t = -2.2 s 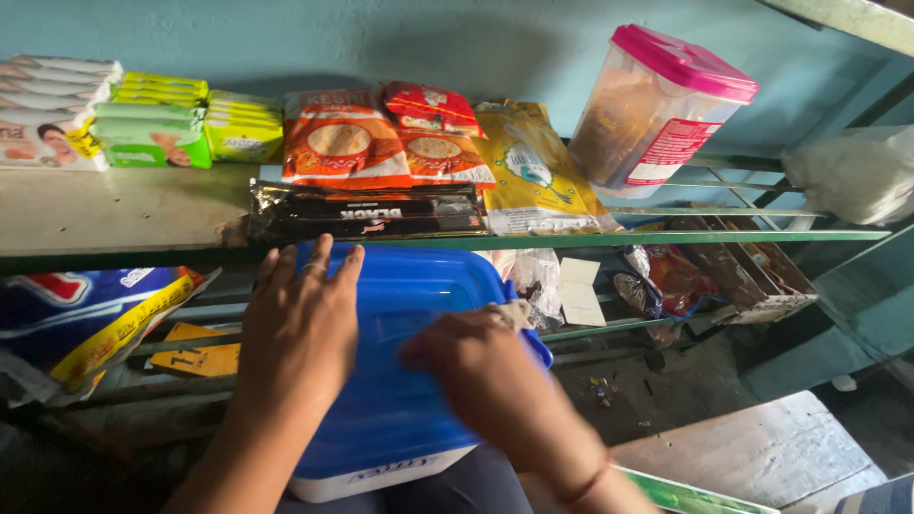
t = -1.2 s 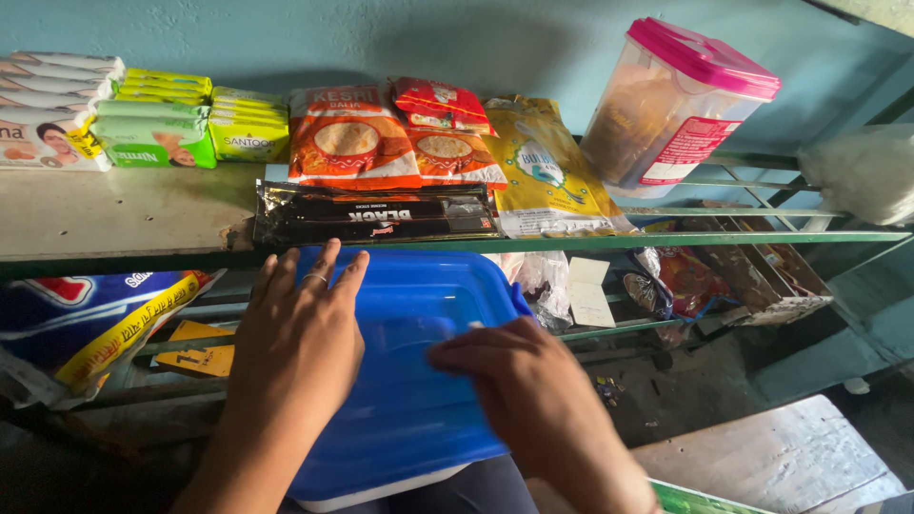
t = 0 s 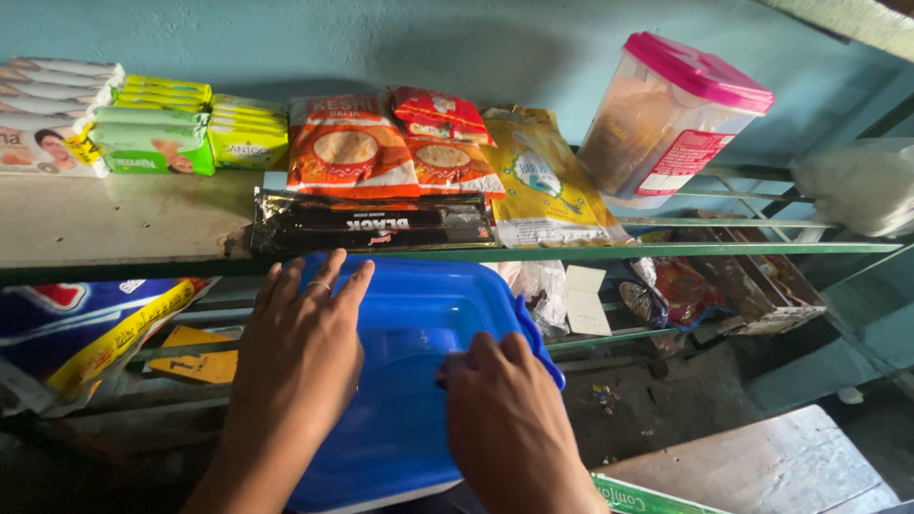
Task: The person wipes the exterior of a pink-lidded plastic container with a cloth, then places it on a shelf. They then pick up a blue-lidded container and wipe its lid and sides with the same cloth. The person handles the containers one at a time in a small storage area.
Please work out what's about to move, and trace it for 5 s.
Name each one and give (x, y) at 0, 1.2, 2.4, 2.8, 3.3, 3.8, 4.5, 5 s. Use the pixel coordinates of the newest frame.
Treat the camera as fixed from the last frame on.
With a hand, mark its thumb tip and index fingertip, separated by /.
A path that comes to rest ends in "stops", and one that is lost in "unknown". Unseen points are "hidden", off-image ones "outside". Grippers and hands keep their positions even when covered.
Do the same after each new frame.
crumpled greyish cloth: hidden (474, 383) (483, 281) (398, 456) (508, 443) (394, 441) (392, 435) (530, 424)
left hand: (335, 315)/(360, 257) (352, 306)/(356, 266) (388, 312)/(375, 273) (351, 312)/(347, 262) (355, 314)/(344, 265) (352, 316)/(342, 269) (350, 307)/(342, 269) (391, 337)/(390, 308)
right hand: (447, 389)/(444, 381) (486, 398)/(468, 380) (490, 289)/(485, 282) (391, 480)/(369, 460) (492, 474)/(488, 447) (387, 495)/(379, 477) (352, 492)/(356, 481) (477, 450)/(488, 463)

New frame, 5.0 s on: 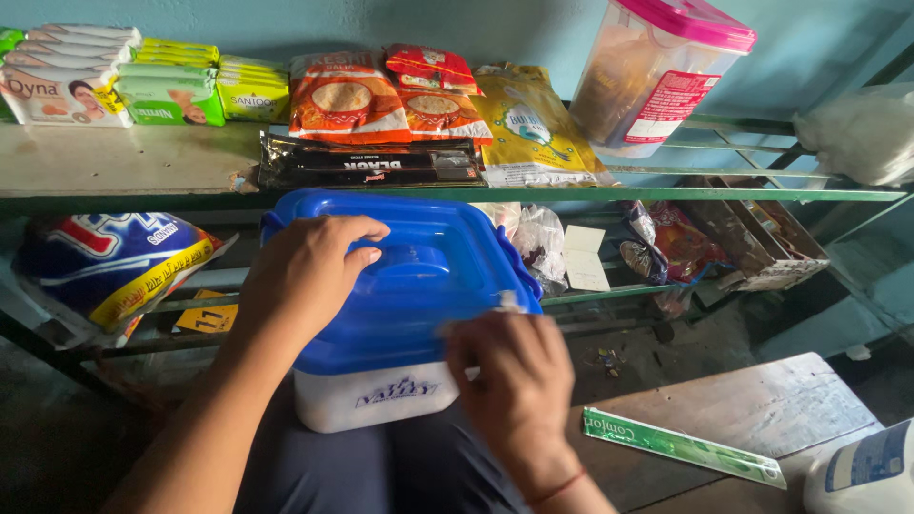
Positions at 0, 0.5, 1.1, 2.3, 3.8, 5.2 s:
blue-lidded plastic container: (400, 300) (399, 294) (396, 296) (391, 283) (419, 297) (444, 331)
crumpled greyish cloth: (493, 311) (493, 311) (468, 283) (281, 198) (377, 188) hidden
left hand: (380, 252)/(380, 229) (380, 253)/(381, 234) (386, 250)/(382, 242) (279, 220)/(272, 186) (372, 270)/(312, 186) (404, 151)/(389, 217)
right hand: (448, 334)/(455, 340) (475, 329)/(477, 326) (474, 328)/(460, 308) (295, 218)/(289, 209) (394, 208)/(390, 180) (419, 209)/(419, 200)

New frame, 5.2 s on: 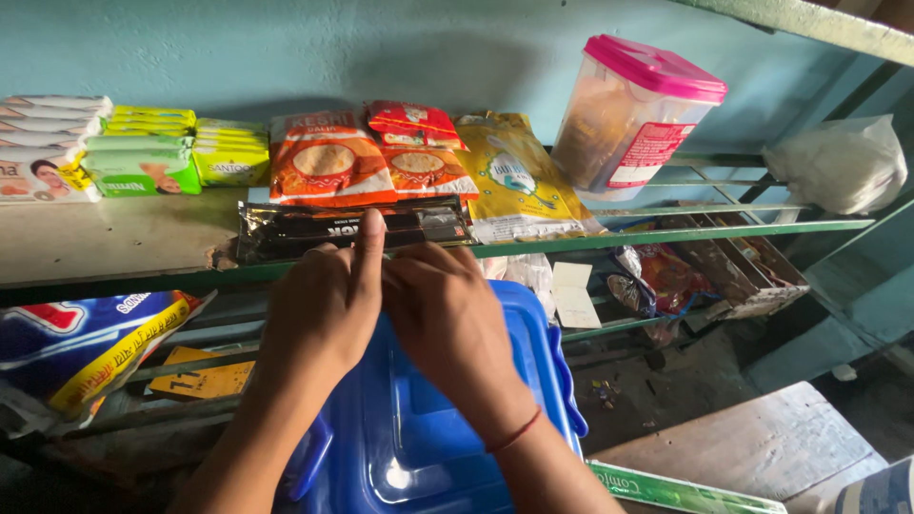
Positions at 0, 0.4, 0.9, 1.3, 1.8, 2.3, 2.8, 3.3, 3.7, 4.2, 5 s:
blue-lidded plastic container: (428, 414) (479, 404) (470, 397) (431, 397) (404, 376) (398, 386) (382, 382) (392, 384) (386, 387) (385, 380) (387, 373)
crumpled greyish cloth: hidden hidden (559, 312) (414, 267) (303, 386) (290, 371) (414, 391) (417, 398) (412, 317) (454, 339) (488, 315)
left hand: (378, 226)/(365, 289) (456, 216)/(433, 283) (412, 217)/(417, 283) (355, 217)/(361, 268) (289, 216)/(349, 277) (331, 258)/(325, 261) (329, 254)/(316, 272) (375, 256)/(358, 288) (368, 256)/(354, 289) (375, 260)/(356, 289) (417, 290)/(359, 282)
right hand: (397, 286)/(396, 276) (525, 287)/(537, 301) (546, 311)/(553, 316) (423, 302)/(411, 272) (345, 450)/(295, 412) (356, 412)/(299, 375) (450, 415)/(427, 404) (445, 425)/(428, 398) (395, 365)/(398, 335) (430, 398)/(447, 353) (480, 363)/(477, 320)

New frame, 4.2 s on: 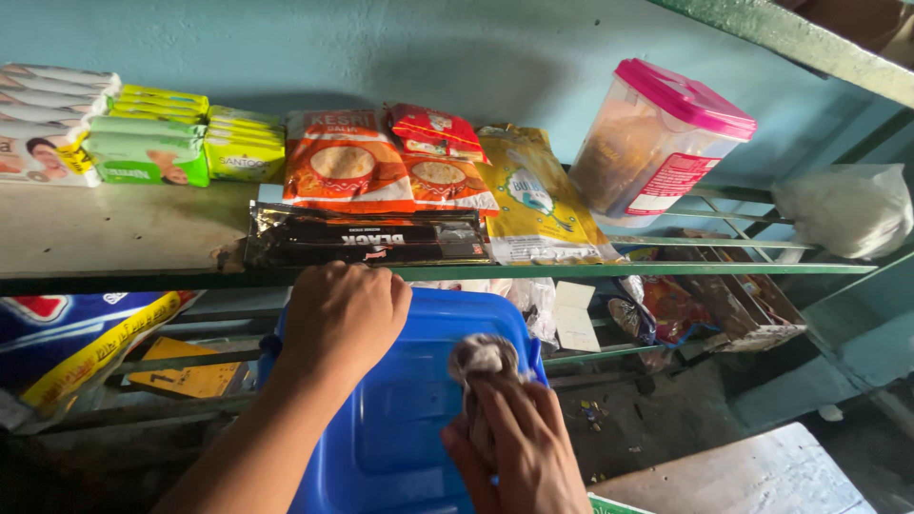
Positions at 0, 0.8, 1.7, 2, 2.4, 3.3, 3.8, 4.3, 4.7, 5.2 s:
blue-lidded plastic container: (403, 407) (406, 400) (400, 407) (412, 405) (401, 403) (422, 388) (420, 381) (413, 388) (401, 389) (411, 393)
crumpled greyish cloth: (483, 371) (519, 346) (533, 375) (503, 278) (528, 380) (367, 439) (383, 421) (503, 415) (471, 416) (406, 426)
left hand: (402, 276)/(377, 305) (444, 313)/(381, 297) (442, 306)/(384, 290) (445, 306)/(386, 289) (439, 306)/(381, 295) (442, 303)/(382, 292) (443, 297)/(382, 286) (445, 294)/(385, 280) (441, 298)/(372, 286) (442, 303)/(374, 292)
right hand: (454, 434)/(475, 386) (508, 398)/(507, 350) (515, 415)/(522, 371) (487, 311)/(485, 280) (515, 434)/(519, 398) (352, 509)/(352, 466) (362, 480)/(364, 469) (480, 464)/(479, 430) (457, 468)/(454, 442) (423, 476)/(407, 453)

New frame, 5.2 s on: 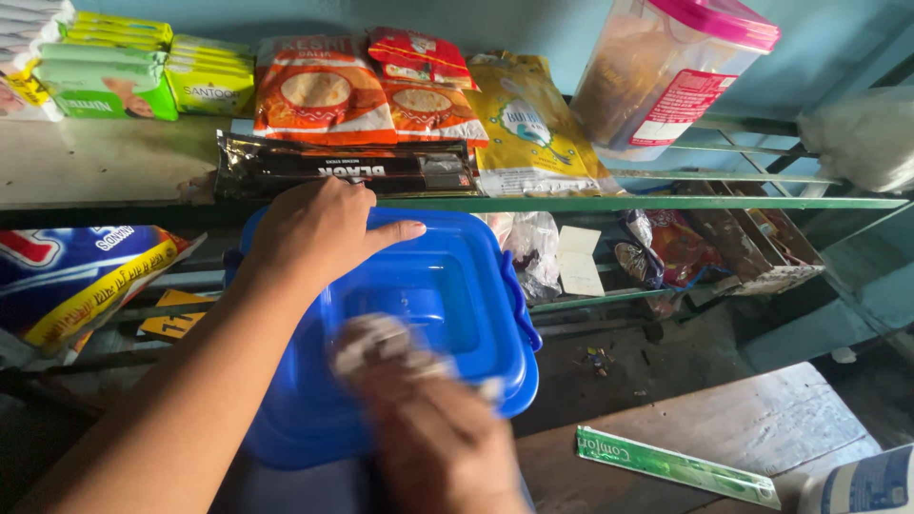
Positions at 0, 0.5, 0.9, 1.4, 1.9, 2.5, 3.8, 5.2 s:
blue-lidded plastic container: (393, 326) (390, 337) (388, 376) (344, 405) (363, 418) (337, 404) (354, 408) (272, 371)
crumpled greyish cloth: (378, 351) (491, 227) (562, 363) (338, 340) (372, 293) (361, 276) (279, 285) (434, 328)
left hand: (421, 235)/(352, 225) (421, 235)/(357, 229) (427, 290)/(369, 257) (375, 464)/(338, 414) (334, 296)/(291, 333) (321, 286)/(287, 319) (329, 321)/(293, 346) (196, 290)/(149, 327)
right hand: (397, 398)/(379, 376) (492, 254)/(485, 227) (582, 411)/(579, 366) (394, 401)/(356, 374) (398, 333)/(364, 308) (365, 286)/(348, 273) (337, 321)/(293, 301) (440, 303)/(413, 311)

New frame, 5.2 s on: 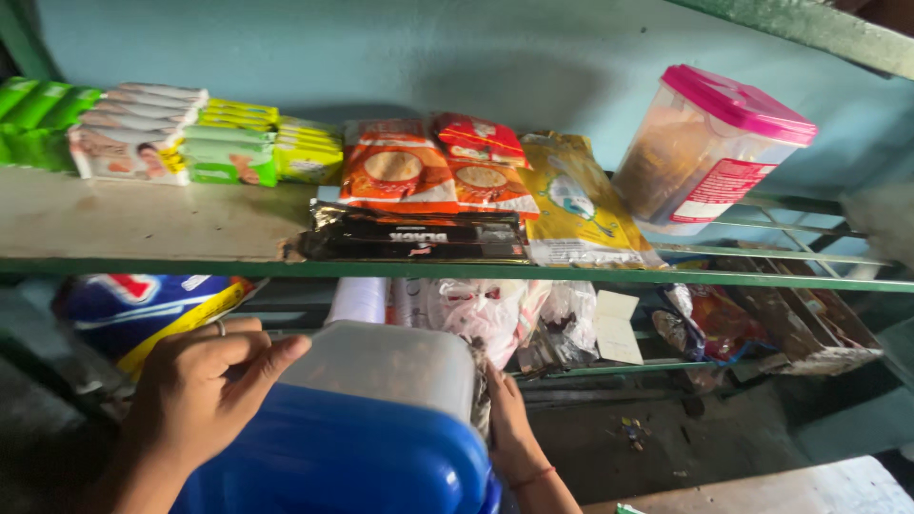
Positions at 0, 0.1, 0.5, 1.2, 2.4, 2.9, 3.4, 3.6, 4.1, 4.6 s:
blue-lidded plastic container: (357, 421) (342, 441) (393, 452) (401, 423) (395, 432) (400, 434) (403, 430) (398, 430) (406, 435) (403, 424)
crumpled greyish cloth: (480, 388) (484, 405) (540, 381) (484, 326) (474, 355) (427, 377) (451, 385) (427, 341) (430, 319) (505, 381)
left hand: (307, 346)/(261, 375) (298, 393)/(268, 386) (261, 378)/(323, 363) (417, 320)/(404, 326) (397, 289)/(383, 289) (405, 284)/(386, 288) (399, 280)/(385, 286) (399, 278)/(384, 288) (399, 279)/(383, 286) (391, 285)/(377, 284)
right hand: (487, 364)/(460, 370) (492, 370)/(470, 387) (549, 375)/(528, 384) (486, 347)/(481, 349) (496, 392)/(472, 354) (441, 409)/(420, 356) (423, 332)/(405, 312) (450, 389)/(430, 344) (425, 354)/(403, 322) (511, 428)/(507, 387)

